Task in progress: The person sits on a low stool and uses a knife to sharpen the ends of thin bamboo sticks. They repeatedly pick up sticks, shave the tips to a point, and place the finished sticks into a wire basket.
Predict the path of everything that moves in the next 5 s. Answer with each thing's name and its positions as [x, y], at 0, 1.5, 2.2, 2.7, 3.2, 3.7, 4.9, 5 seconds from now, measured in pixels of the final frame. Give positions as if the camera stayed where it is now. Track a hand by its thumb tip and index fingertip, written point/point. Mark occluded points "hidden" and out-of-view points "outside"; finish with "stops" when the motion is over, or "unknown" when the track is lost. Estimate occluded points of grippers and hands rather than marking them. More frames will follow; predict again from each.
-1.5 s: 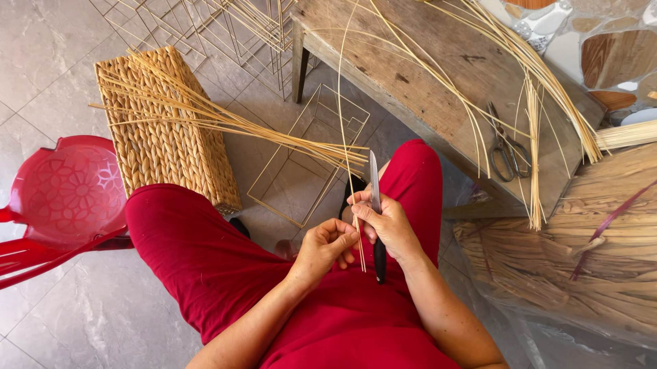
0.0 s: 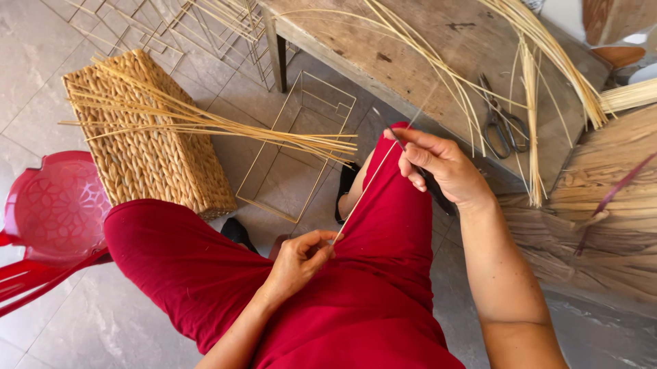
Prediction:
black-handled knife: [416, 164] [439, 248] [413, 183] [397, 142] [249, 131] [251, 127] [301, 140] [319, 116]
thin bamboo stick: [388, 154] [395, 181] [548, 106] hidden hidden hidden hidden hidden
thin bamboo strip: hidden hidden hidden hidden hidden hidden [265, 98] [280, 67]
bundle of bamboo sticks: [216, 123] [216, 123] [216, 123] [216, 123] [216, 123] [196, 130] [203, 138] [203, 138]
left hand: [330, 248]/[338, 236] [384, 236]/[382, 234] [316, 206]/[319, 200] [249, 166]/[250, 161] [242, 163]/[246, 159] [238, 162]/[243, 158] [211, 154]/[213, 149] [202, 155]/[199, 149]
right hand: [411, 149]/[390, 135] [421, 234]/[414, 231] [542, 148]/[553, 145] [381, 125]/[374, 124] [255, 138]/[255, 132] [250, 138]/[254, 135] [282, 129]/[281, 128] [302, 109]/[300, 107]

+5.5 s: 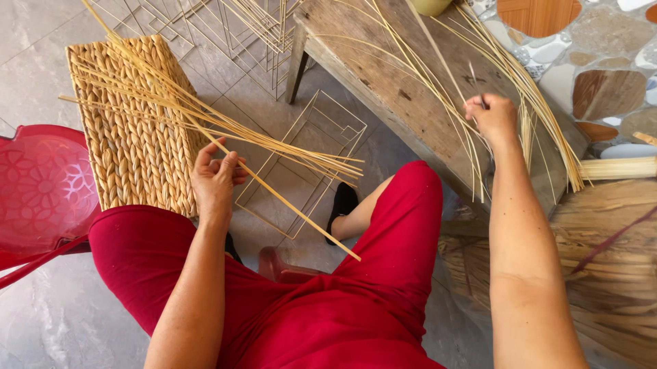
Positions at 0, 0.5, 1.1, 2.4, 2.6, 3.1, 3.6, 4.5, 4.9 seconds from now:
black-handled knife: [483, 103] [393, 212] [337, 225] [353, 335] [353, 335] [353, 330] [351, 325] [341, 309] [325, 302]
long bamboo stick: [210, 138] [254, 150] [265, 175] [209, 244] [209, 244] [209, 242] [209, 241] [223, 242] [213, 258]
left hand: [233, 153]/[226, 141] [259, 155]/[258, 144] [321, 272]/[331, 254] [328, 289]/[328, 282] [329, 289]/[329, 282] [321, 287]/[333, 282] [319, 287]/[332, 283] [310, 301]/[299, 279] [334, 367]/[328, 368]
right hand: [468, 107]/[468, 106] [369, 190]/[363, 192] [319, 222]/[317, 222] [364, 334]/[340, 276] [365, 333]/[341, 276] [363, 328]/[343, 275] [358, 320]/[341, 276] [338, 299]/[325, 257] [298, 266]/[290, 239]

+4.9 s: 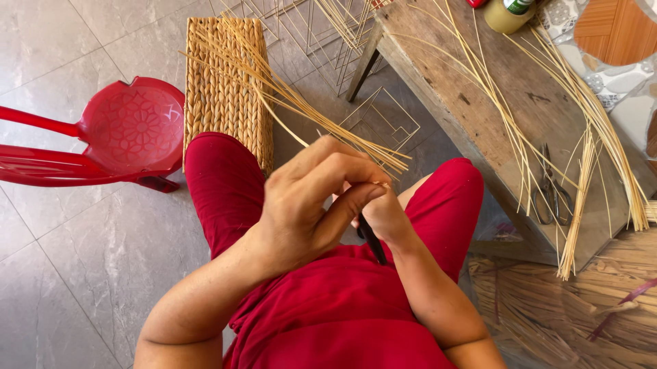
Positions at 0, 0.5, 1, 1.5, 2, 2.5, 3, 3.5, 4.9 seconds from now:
black-handled knife: [361, 220] [360, 145] [359, 143] [361, 153] [409, 158] [454, 138] [492, 148] [472, 174] [568, 85]
long bamboo stick: [293, 133] [353, 140] [343, 149] [347, 141] [363, 152] [343, 172] [331, 185] [307, 152] [320, 108]
left hand: [379, 191]/[377, 180] [278, 197]/[285, 172] [337, 156]/[342, 142] [332, 170]/[340, 153] [305, 197]/[316, 181] [270, 209]/[284, 194] [255, 216]/[277, 200] [286, 189]/[298, 179] [325, 152]/[327, 138]
right hand: [345, 182]/[341, 164] [349, 153]/[355, 128] [347, 146]/[351, 120] [347, 158]/[366, 125] [382, 148]/[391, 124] [438, 133]/[447, 113] [482, 133]/[493, 115] [456, 154]/[448, 152] [554, 81]/[556, 80]

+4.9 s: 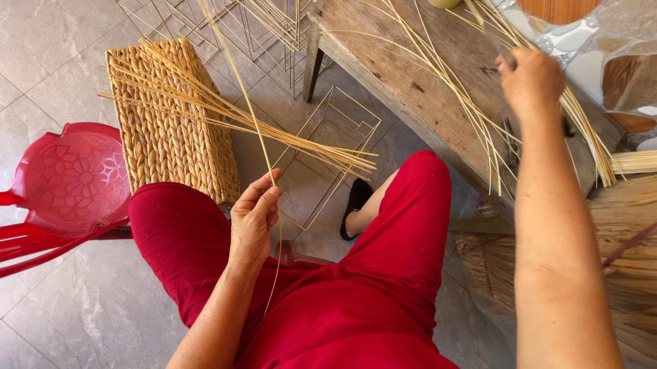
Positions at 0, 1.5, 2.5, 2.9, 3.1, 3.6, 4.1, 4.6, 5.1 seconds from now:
black-handled knife: [515, 70] [417, 254] [362, 307] [360, 304] [361, 305] [361, 306] [359, 302] [357, 300] [365, 291]
long bamboo stick: [262, 144] [362, 266] [380, 280] [380, 286] [379, 284] [379, 284] [378, 283] stops
left hand: [276, 190]/[276, 173] [314, 220]/[297, 189] [338, 256]/[332, 231] [335, 258]/[329, 234] [332, 257]/[327, 236] [331, 256]/[328, 237] [327, 250]/[325, 230] [326, 248]/[323, 233] [323, 246]/[314, 230]
right hand: [501, 67]/[503, 66] [416, 241]/[398, 208] [354, 283]/[330, 240] [350, 283]/[328, 239] [352, 284]/[328, 240] [352, 286]/[328, 241] [343, 280]/[327, 238] [344, 272]/[325, 238] [350, 263]/[330, 229]

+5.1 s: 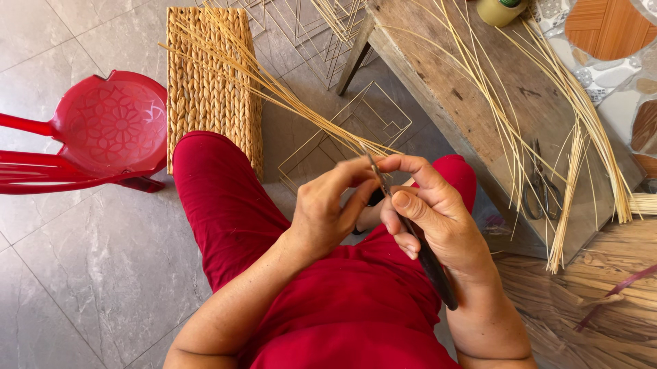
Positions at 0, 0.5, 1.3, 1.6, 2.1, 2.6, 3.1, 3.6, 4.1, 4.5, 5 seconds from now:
black-handled knife: [407, 223] [406, 231] [401, 236] [394, 231] [380, 237] [424, 211] [387, 216] [399, 211] [425, 199] [387, 215] [473, 183]
long bamboo stick: [423, 213] [422, 220] [424, 229] [428, 214] [458, 166] [447, 151] [451, 156] [417, 155] [423, 163] [364, 189] [330, 206]
left hand: [372, 181]/[371, 161] [363, 175]/[356, 173] [354, 175]/[347, 161] [356, 171]/[356, 159] [350, 206]/[352, 198] [271, 241]/[271, 236] [278, 205]/[276, 153] [344, 216]/[348, 208] [289, 245]/[302, 211] [346, 207]/[352, 201] [288, 223]/[301, 220]
right hand: [400, 193]/[381, 168] [390, 200]/[375, 175] [386, 202]/[367, 181] [378, 212]/[376, 182] [376, 216]/[371, 176] [422, 189]/[420, 161] [374, 204]/[383, 173] [388, 196]/[389, 171] [415, 179]/[417, 159] [380, 193]/[379, 174] [476, 150]/[472, 139]

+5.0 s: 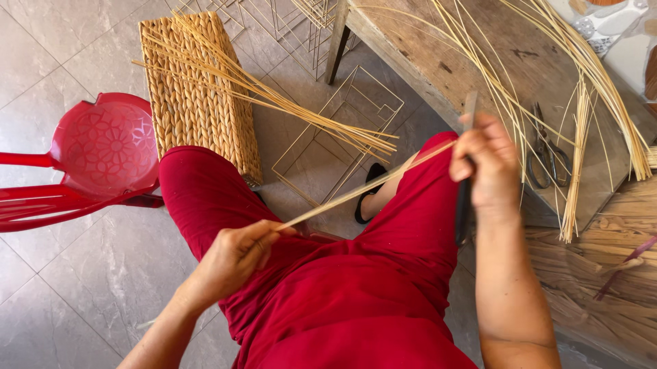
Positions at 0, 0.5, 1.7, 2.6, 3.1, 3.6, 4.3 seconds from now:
black-handled knife: [466, 169] [375, 224] [509, 71] [313, 116] [295, 109] [292, 115] [289, 123]
long bamboo stick: [318, 210] [315, 139] [482, 74] [459, 60] stops
bundle of bamboo sticks: [269, 95] [269, 95] [269, 95] [269, 95] [269, 95] [250, 114] [255, 117]
left hand: [276, 232]/[291, 227] [313, 154]/[334, 144] [431, 217]/[443, 203] [196, 97]/[200, 91] [198, 97]/[203, 93] [274, 110]/[278, 107] [291, 121]/[292, 120]
right hand: [465, 133]/[461, 122] [353, 192]/[340, 189] [499, 78]/[508, 72] [308, 121]/[312, 110] [290, 119]/[293, 106] [283, 128]/[285, 119] [287, 127]/[290, 123]

